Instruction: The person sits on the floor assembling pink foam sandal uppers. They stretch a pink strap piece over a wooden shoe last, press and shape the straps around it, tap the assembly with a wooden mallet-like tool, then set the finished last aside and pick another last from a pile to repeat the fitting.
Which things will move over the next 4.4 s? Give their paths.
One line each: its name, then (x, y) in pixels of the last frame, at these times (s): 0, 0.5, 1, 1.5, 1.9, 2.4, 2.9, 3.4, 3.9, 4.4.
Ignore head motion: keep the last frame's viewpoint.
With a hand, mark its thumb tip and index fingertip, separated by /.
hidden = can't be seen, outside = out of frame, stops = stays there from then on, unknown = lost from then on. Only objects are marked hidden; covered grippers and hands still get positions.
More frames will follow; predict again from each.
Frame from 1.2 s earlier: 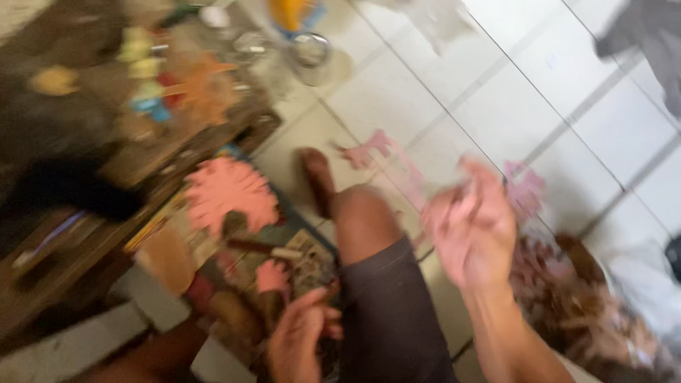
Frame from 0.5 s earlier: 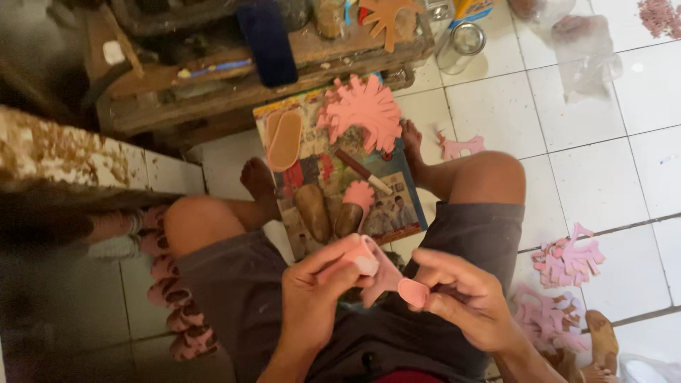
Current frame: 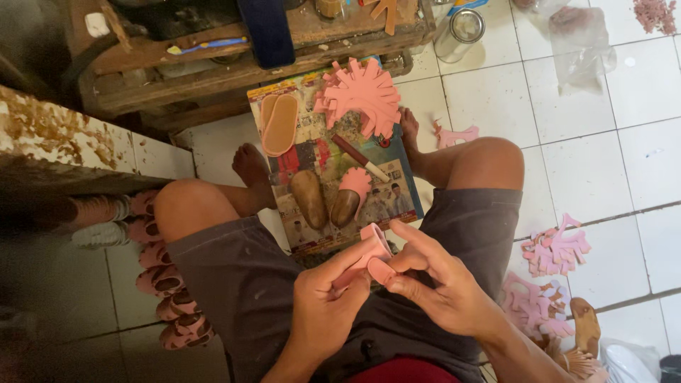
pink foam heel strap piece: (370, 255) (370, 258) (362, 264) (391, 259) (440, 231) (421, 241) (392, 241) (382, 245) (373, 248) (363, 270)
wooden shoe last with pink toe upper: (350, 197) (350, 197) (350, 197) (350, 197) (355, 191) (359, 194) (364, 222) (357, 235) (352, 243) (338, 269)
left hand: (365, 277)/(369, 236) (361, 276)/(362, 242) (358, 283)/(358, 253) (396, 286)/(391, 243) (367, 195)/(349, 167) (353, 187)/(362, 180) (381, 242)/(361, 205) (370, 255)/(345, 215) (359, 249)/(345, 222) (351, 290)/(328, 249)
right hand: (394, 284)/(397, 224) (391, 279)/(396, 227) (385, 284)/(389, 246) (396, 278)/(392, 265) (446, 254)/(445, 235) (421, 272)/(428, 249) (402, 265)/(411, 230) (382, 276)/(401, 241) (380, 274)/(389, 238) (367, 307)/(379, 267)

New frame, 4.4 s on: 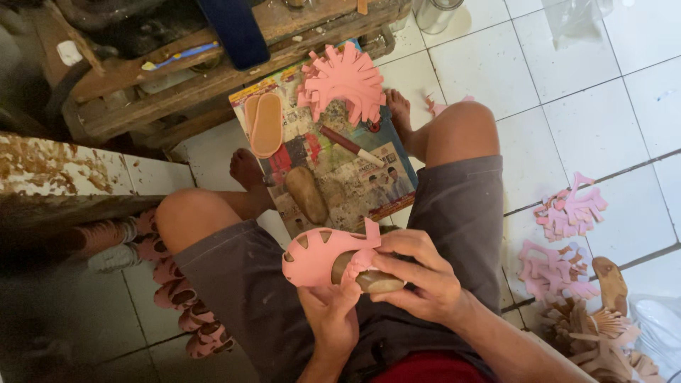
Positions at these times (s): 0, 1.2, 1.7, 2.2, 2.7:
pink foam heel strap piece: (363, 261) (362, 243) (385, 213) (273, 240) (262, 243)
wooden shoe last with pink toe upper: (337, 263) (339, 239) (370, 189) (278, 234) (266, 249)
left hand: (354, 283)/(326, 244) (362, 279)/(321, 242) (375, 232)/(361, 226) (285, 257)/(270, 253) (266, 254)/(253, 251)
right hand: (372, 297)/(377, 256) (377, 261)/(376, 229) (409, 219)/(397, 214) (303, 263)/(288, 228) (268, 242)/(259, 234)

